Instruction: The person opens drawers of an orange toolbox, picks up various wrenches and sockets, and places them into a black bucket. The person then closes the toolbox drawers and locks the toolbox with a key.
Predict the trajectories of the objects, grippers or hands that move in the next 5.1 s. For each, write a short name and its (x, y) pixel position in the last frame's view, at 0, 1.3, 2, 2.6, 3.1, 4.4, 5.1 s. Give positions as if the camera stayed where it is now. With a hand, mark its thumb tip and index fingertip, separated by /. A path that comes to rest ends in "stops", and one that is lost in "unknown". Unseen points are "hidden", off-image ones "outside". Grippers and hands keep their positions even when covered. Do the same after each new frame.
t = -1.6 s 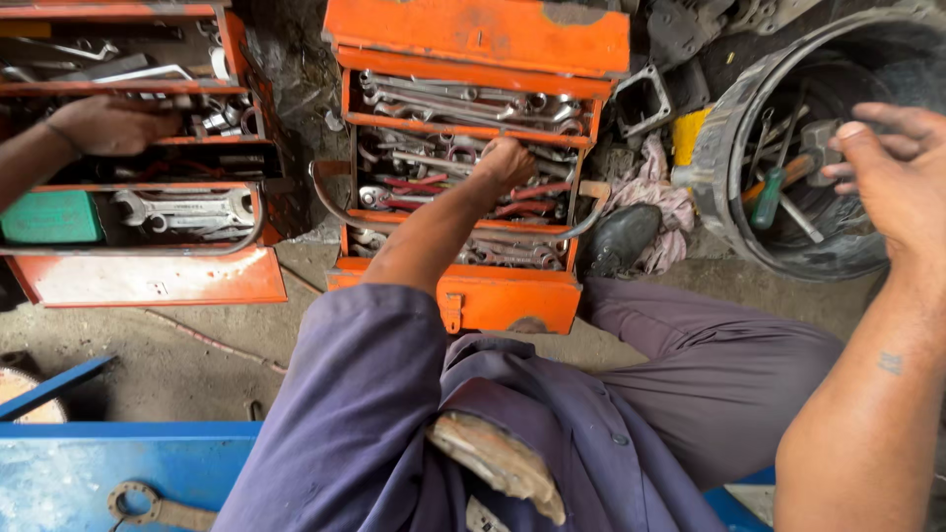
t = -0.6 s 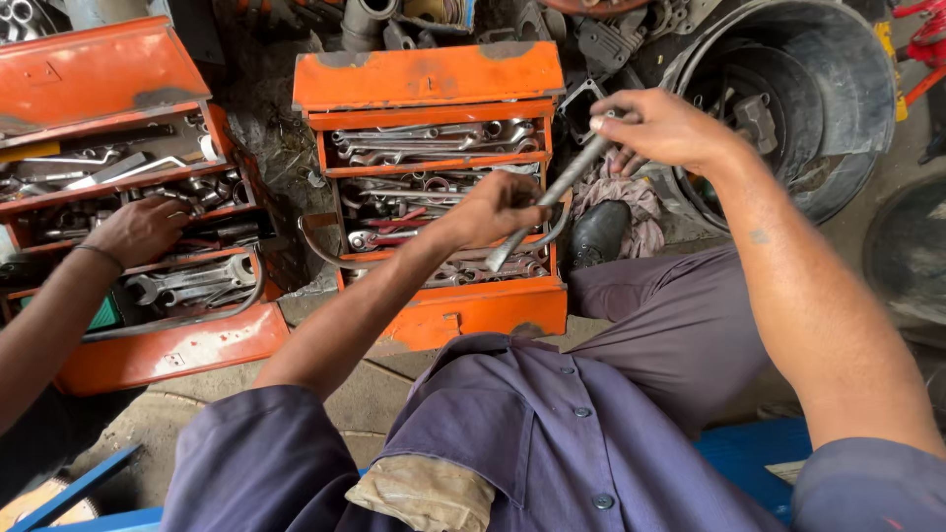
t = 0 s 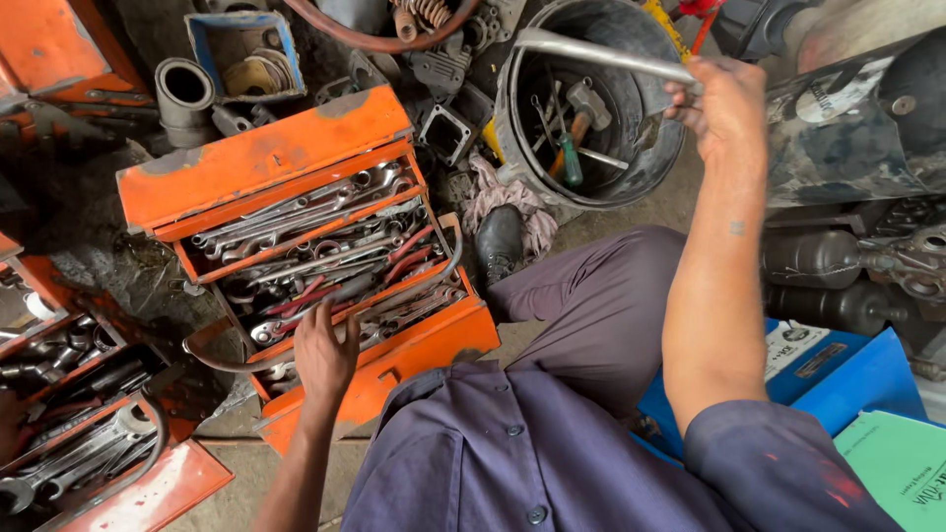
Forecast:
long steel pipe: (609, 58) (553, 91) stops
socket wrench with large socket: hidden hidden hidden hidden (381, 259) (556, 118) (578, 130)
left hand: (355, 326)/(331, 307) (370, 341)/(342, 325) (346, 333)/(336, 334) (340, 280)/(319, 300) (388, 260)/(366, 253) (373, 298)/(370, 284) (373, 290)/(376, 283)
right hand: (693, 60)/(684, 63) (611, 78)/(603, 74) unknown

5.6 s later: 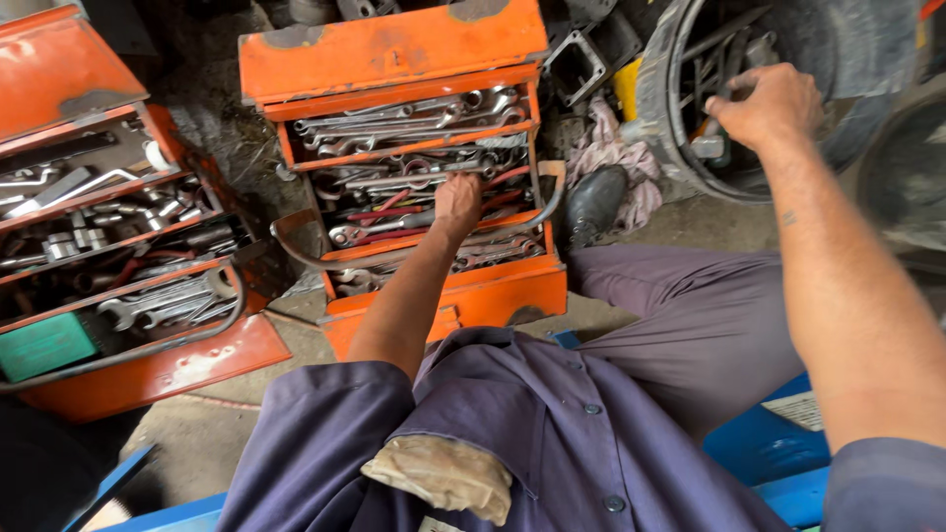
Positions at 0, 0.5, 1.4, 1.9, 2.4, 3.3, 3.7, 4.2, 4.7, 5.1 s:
socket wrench with large socket: (724, 96) (724, 96) (724, 96) (724, 96) (724, 96) (724, 93) (726, 88) (746, 76) (754, 68) (762, 58)
red-handled pliers: (503, 179) (483, 183) (564, 161) (860, 74) (776, 101) (742, 76) (739, 75) (762, 60) (778, 49) (789, 38)
left hand: (473, 198)/(470, 192) (471, 195)/(470, 189) (403, 130)/(420, 156) (418, 226)/(391, 190) (408, 225)/(383, 196) (413, 228)/(392, 199) (412, 228)/(391, 199) (415, 236)/(393, 207) stops
right hand: (710, 107)/(731, 85) (574, 157)/(574, 105) (536, 150)/(542, 136) (790, 51)/(785, 77) (718, 82)/(718, 104) (674, 81)/(684, 97) (677, 94)/(684, 98) (696, 80)/(695, 82) (703, 74)/(702, 75) (707, 68)/(707, 70)

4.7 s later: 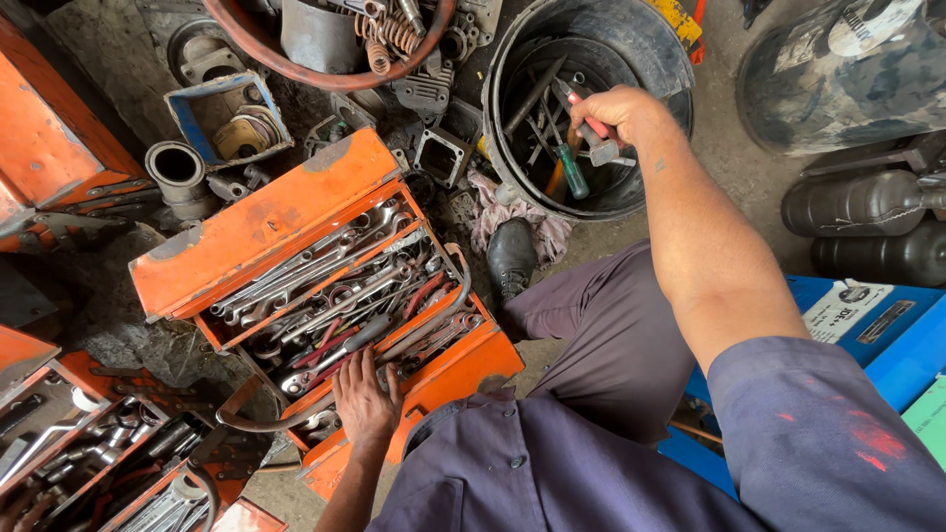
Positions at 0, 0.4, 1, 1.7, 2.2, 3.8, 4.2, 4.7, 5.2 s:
red-handled pliers: (587, 114) (592, 107) (611, 114) (609, 125) (569, 146) (461, 348) stops
orange toolbox's metal carrying handle: (367, 368) (367, 368) (367, 368) (367, 368) (367, 368) (423, 378) (349, 326) (326, 326) (326, 335)
left hand: (391, 363)/(365, 346) (391, 362)/(365, 344) (392, 360)/(366, 342) (395, 359)/(369, 340) (397, 358)/(371, 341) (438, 366)/(423, 364) (405, 327)/(394, 315) (464, 334)/(450, 338) (455, 329)/(455, 321)
right hand: (575, 122)/(577, 121) (575, 118)/(578, 117) (582, 120)/(584, 119) (577, 120)/(582, 122) (572, 114)/(599, 122) unknown

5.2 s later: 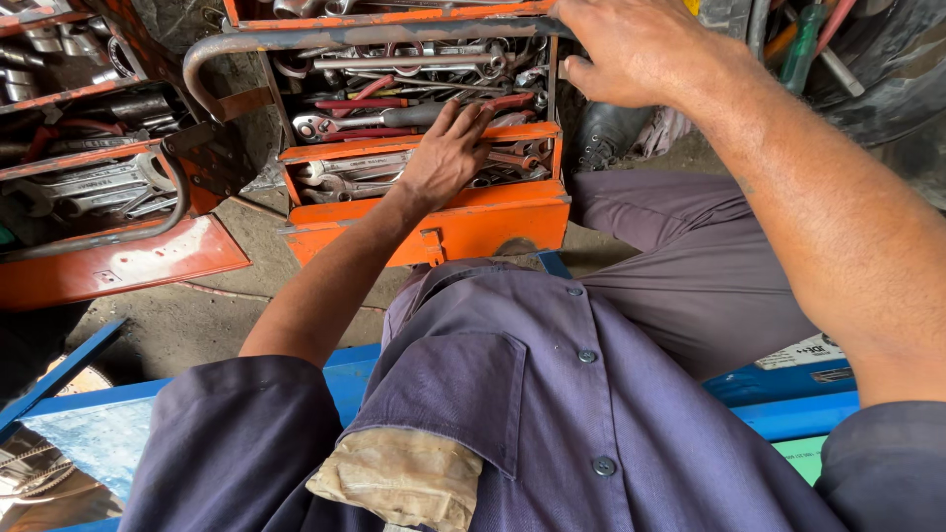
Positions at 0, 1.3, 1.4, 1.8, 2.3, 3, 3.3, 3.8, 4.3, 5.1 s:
orange toolbox's metal carrying handle: (384, 33) (368, 45) (369, 46) (374, 56) (374, 52) (362, 37) (363, 39) (365, 42) (364, 47) (354, 51)
left hand: (474, 158)/(475, 151) (464, 164)/(458, 155) (466, 164)/(458, 154) (460, 169)/(448, 177) (402, 168)/(406, 152) (464, 210)/(448, 200) (469, 195)/(465, 190) (468, 177)/(466, 185) (456, 174)/(479, 162) (444, 194)/(465, 182)
right hand: (574, 63)/(550, 4) (563, 72)/(532, 19) (560, 74)/(532, 22) (552, 88)/(538, 34) (556, 90)/(544, 36) (551, 76)/(551, 34) (548, 78)/(546, 32) (546, 79)/(555, 43) (546, 81)/(554, 49) (537, 80)/(543, 49)

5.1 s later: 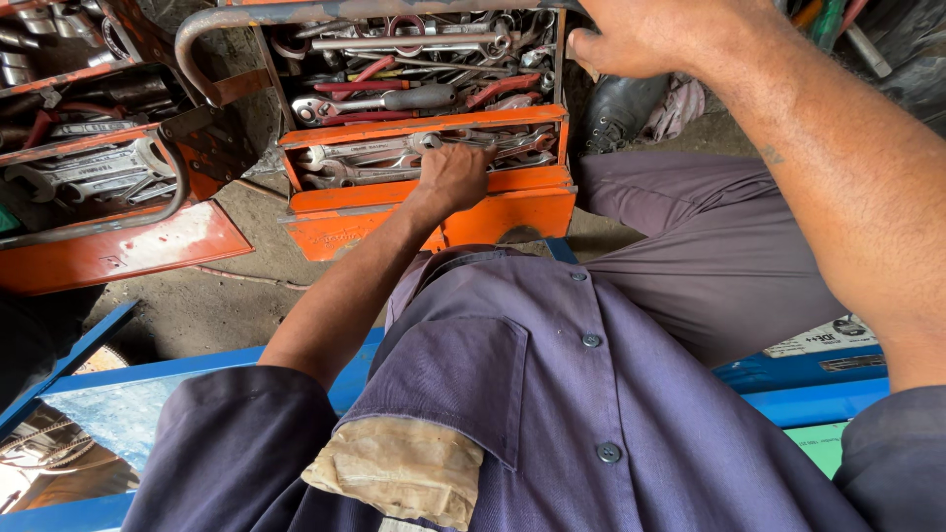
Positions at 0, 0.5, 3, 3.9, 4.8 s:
orange toolbox's metal carrying handle: (378, 6) (368, 6) hidden hidden outside
left hand: (470, 164)/(493, 152) (465, 173)/(462, 183) (388, 158)/(385, 148) (404, 172)/(406, 156) (448, 203)/(442, 205)
right hand: (578, 45)/(589, 8) (577, 47)/(589, 12) (586, 47)/outside unknown

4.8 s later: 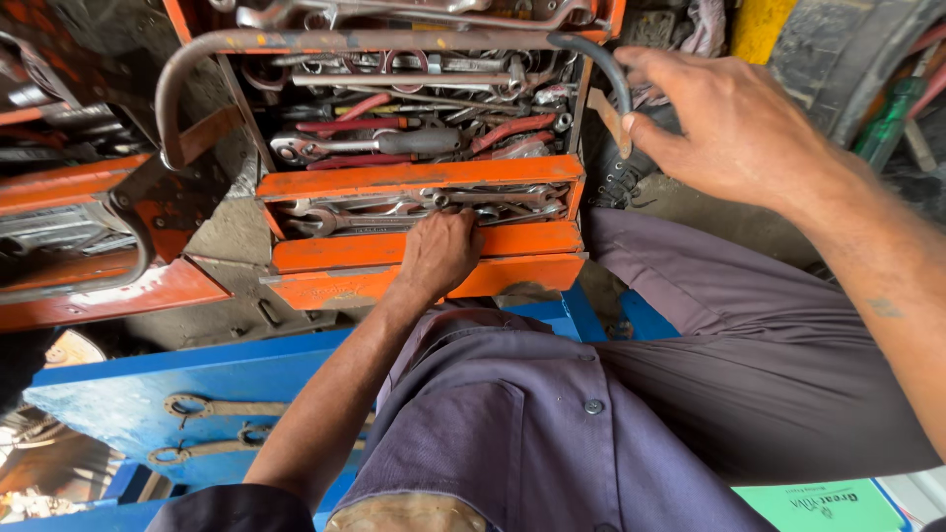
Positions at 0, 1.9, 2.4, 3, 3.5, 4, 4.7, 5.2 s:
orange toolbox's metal carrying handle: (399, 40) (527, 8) stops
large open-ended spanner: hidden (441, 153) (474, 140) (533, 118) (554, 85) (768, 64) (829, 86) (832, 95)
steel combination wrench: hidden hidden hidden outside outside (895, 90) (884, 118) (846, 121)
left hand: (472, 231)/(466, 231) (436, 158)/(437, 160) (443, 149)/(449, 143) (509, 145)/(524, 157) (531, 127)/(546, 137) (753, 126)/(771, 95) (808, 86)/(808, 86) (496, 105)/(501, 70)

